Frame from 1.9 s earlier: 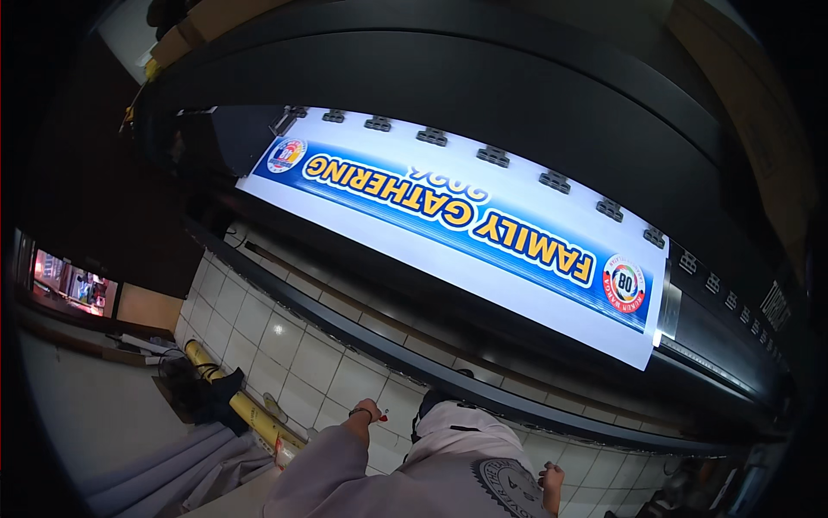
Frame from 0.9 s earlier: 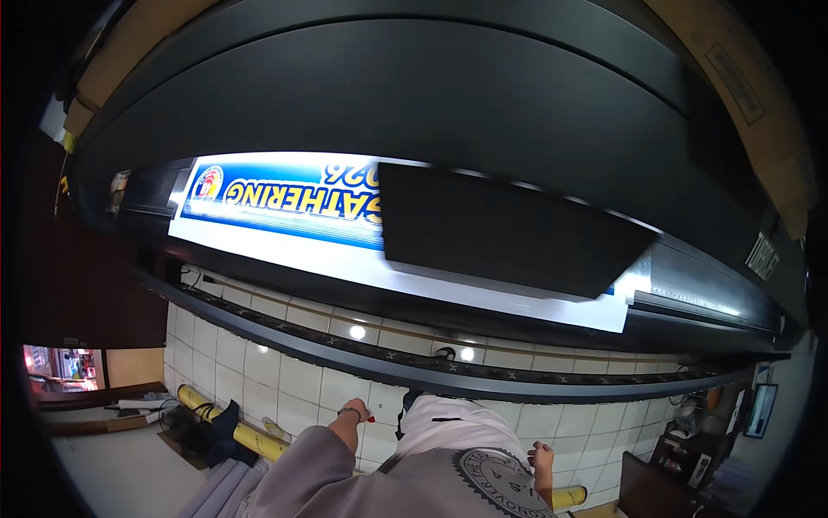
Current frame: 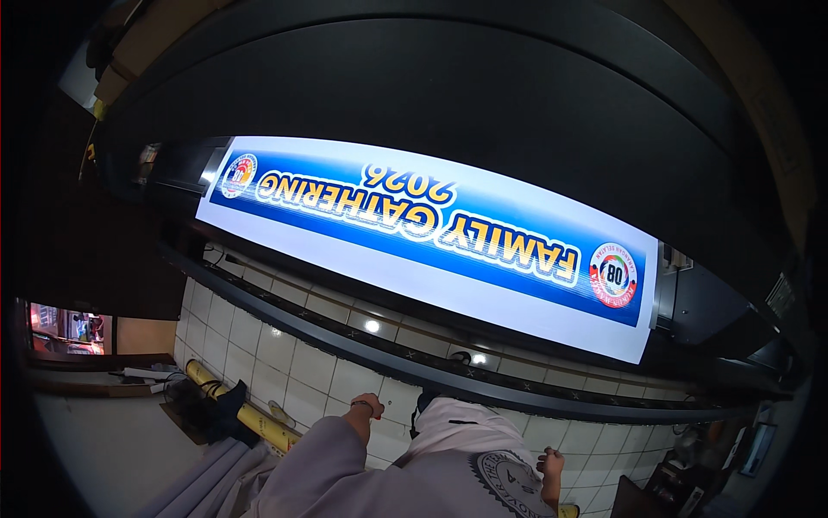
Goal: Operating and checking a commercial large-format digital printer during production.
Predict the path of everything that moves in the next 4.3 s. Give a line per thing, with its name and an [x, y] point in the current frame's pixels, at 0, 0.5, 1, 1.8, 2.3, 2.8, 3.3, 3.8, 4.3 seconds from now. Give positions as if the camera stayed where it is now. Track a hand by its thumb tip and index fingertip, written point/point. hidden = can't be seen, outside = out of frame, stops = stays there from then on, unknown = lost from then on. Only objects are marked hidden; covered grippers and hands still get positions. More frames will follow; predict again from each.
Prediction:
left hand: [377, 409]/[373, 406] [379, 408]/[371, 405] [383, 418]/[371, 407] [368, 409]/[367, 404] [369, 409]/[369, 406] [374, 413]/[371, 407] [374, 411]/[371, 406] [377, 415]/[374, 413] [444, 439]/[435, 429]
right hand: [547, 449]/[544, 451] [544, 449]/[542, 450] [542, 448]/[539, 451] [538, 452]/[535, 452] [538, 452]/[534, 452] [540, 449]/[537, 451] [539, 450]/[536, 452] [549, 455]/[545, 456] [591, 476]/[571, 483]

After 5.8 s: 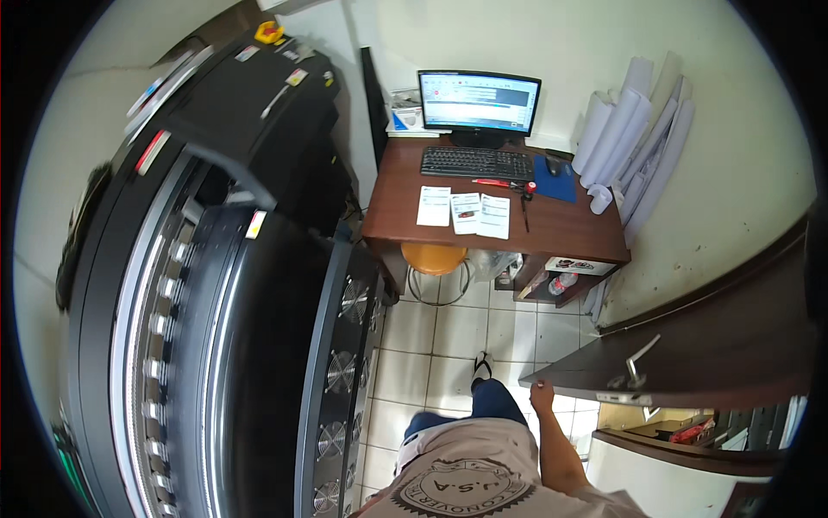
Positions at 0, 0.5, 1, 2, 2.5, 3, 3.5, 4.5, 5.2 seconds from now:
white tissue with ink stains: hidden hidden [430, 392] [475, 385] [478, 395] [428, 465] outside hidden hidden
left hand: [388, 465]/[384, 465] [402, 426]/[399, 431] [427, 391]/[423, 395] [476, 380]/[475, 391] [476, 396]/[478, 405] [436, 471]/[430, 468] outside unknown
right hand: [535, 382]/[539, 378] [558, 212]/[573, 202] [544, 185]/[555, 160] [541, 187]/[543, 168] [530, 174]/[548, 147] [402, 272]/[379, 251] outside unknown

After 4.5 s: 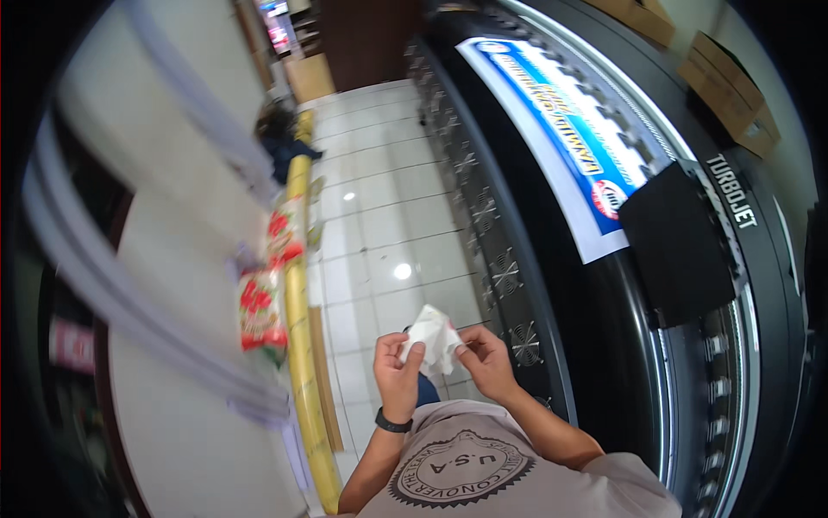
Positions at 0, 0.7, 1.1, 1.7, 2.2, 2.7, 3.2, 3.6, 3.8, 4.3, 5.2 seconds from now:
white tissue with ink stains: [432, 339] [456, 142] [441, 97] [416, 63] [430, 44] [442, 76] [462, 116] [459, 115] [459, 114] [459, 112] [483, 149]
left hand: [421, 345]/[407, 336] [450, 145]/[445, 139] [437, 99]/[435, 91] [416, 63]/[416, 58] [429, 42]/[427, 39] [435, 55]/[436, 56] [432, 62]/[436, 61] [431, 63]/[433, 62] stops
right hand: [457, 347]/[457, 344] [458, 159]/[470, 142] [442, 105]/[451, 96] [414, 64]/[413, 67] [432, 43]/[430, 48] [445, 76]/[447, 82] [463, 113]/[464, 119] [462, 114]/[462, 118] [462, 113]/[461, 116] [463, 111]/[461, 115] [481, 150]/[484, 155]

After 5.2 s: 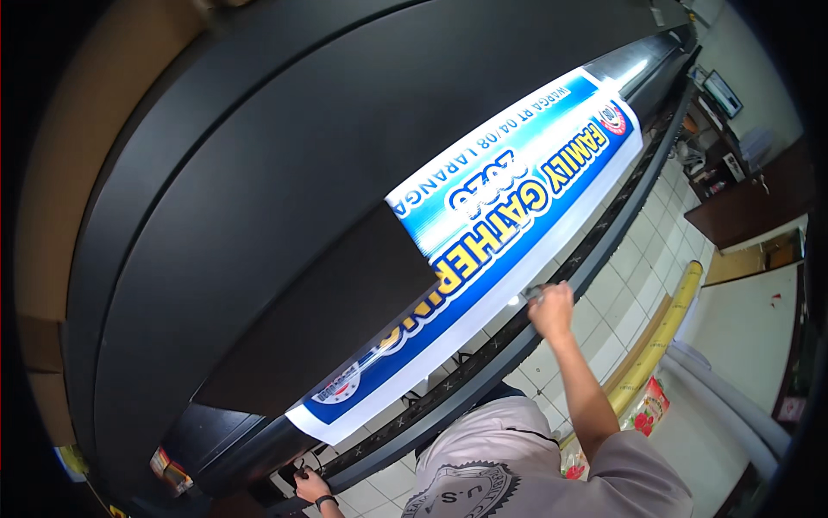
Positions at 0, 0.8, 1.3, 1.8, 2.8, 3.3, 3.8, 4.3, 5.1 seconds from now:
white tissue with ink stains: [528, 297] [564, 272] [562, 275] [561, 276] [563, 277] [566, 271] [462, 351] [349, 417] [329, 437]
left hand: [308, 467]/[304, 470] [344, 447]/[334, 453] [346, 446]/[336, 453] [344, 448]/[335, 453] [346, 448]/[337, 453] [344, 443]/[336, 450] [356, 437]/[337, 438] outside unknown
right hand: [537, 297]/[541, 289] [558, 270]/[561, 264] [557, 271]/[560, 265] [557, 269]/[560, 266] [557, 269]/[560, 266] [560, 267]/[562, 262] [550, 254]/[560, 251] [361, 419]/[354, 408] [331, 442]/[336, 438]

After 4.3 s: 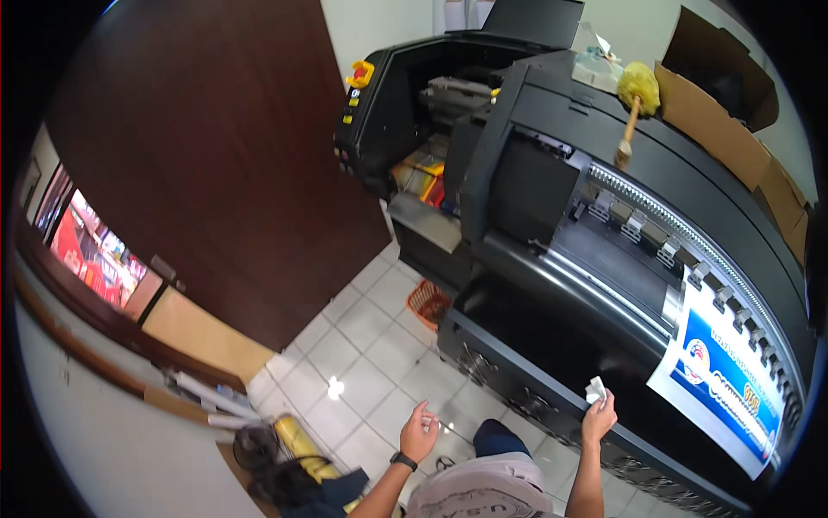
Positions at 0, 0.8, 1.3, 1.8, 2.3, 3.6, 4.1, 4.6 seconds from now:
white tissue with ink stains: [595, 390] [560, 377] [505, 338] [490, 331] [491, 327] [518, 327] stops
right hand: [601, 400]/[606, 391] [556, 380]/[561, 383] [504, 343]/[514, 345] [494, 332]/[500, 338] [494, 329]/[502, 332] [522, 326]/[522, 332] stops

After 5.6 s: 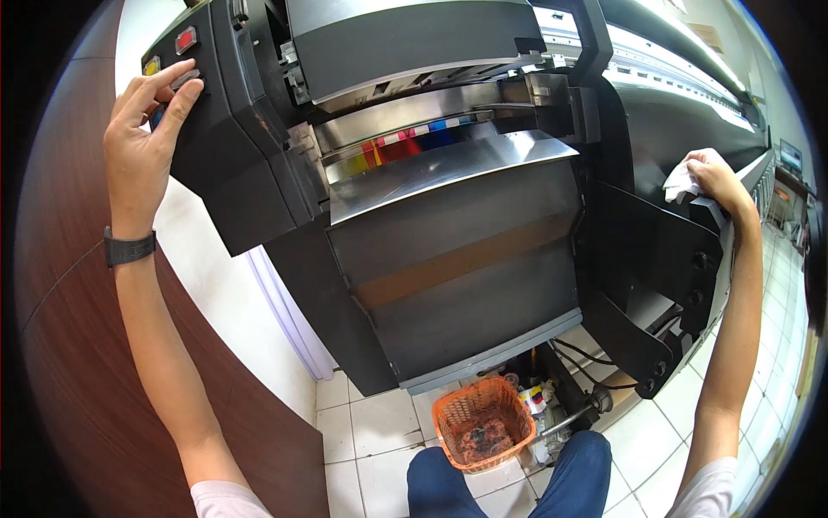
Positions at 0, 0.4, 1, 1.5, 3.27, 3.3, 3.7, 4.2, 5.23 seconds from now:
left hand: [198, 90]/[195, 70] [199, 95]/[194, 67] [197, 94]/[194, 63] [201, 96]/[195, 69] [179, 42]/[185, 32] [179, 43]/[185, 33] [184, 40]/[185, 32] [186, 39]/[187, 16] [183, 40]/[186, 21]

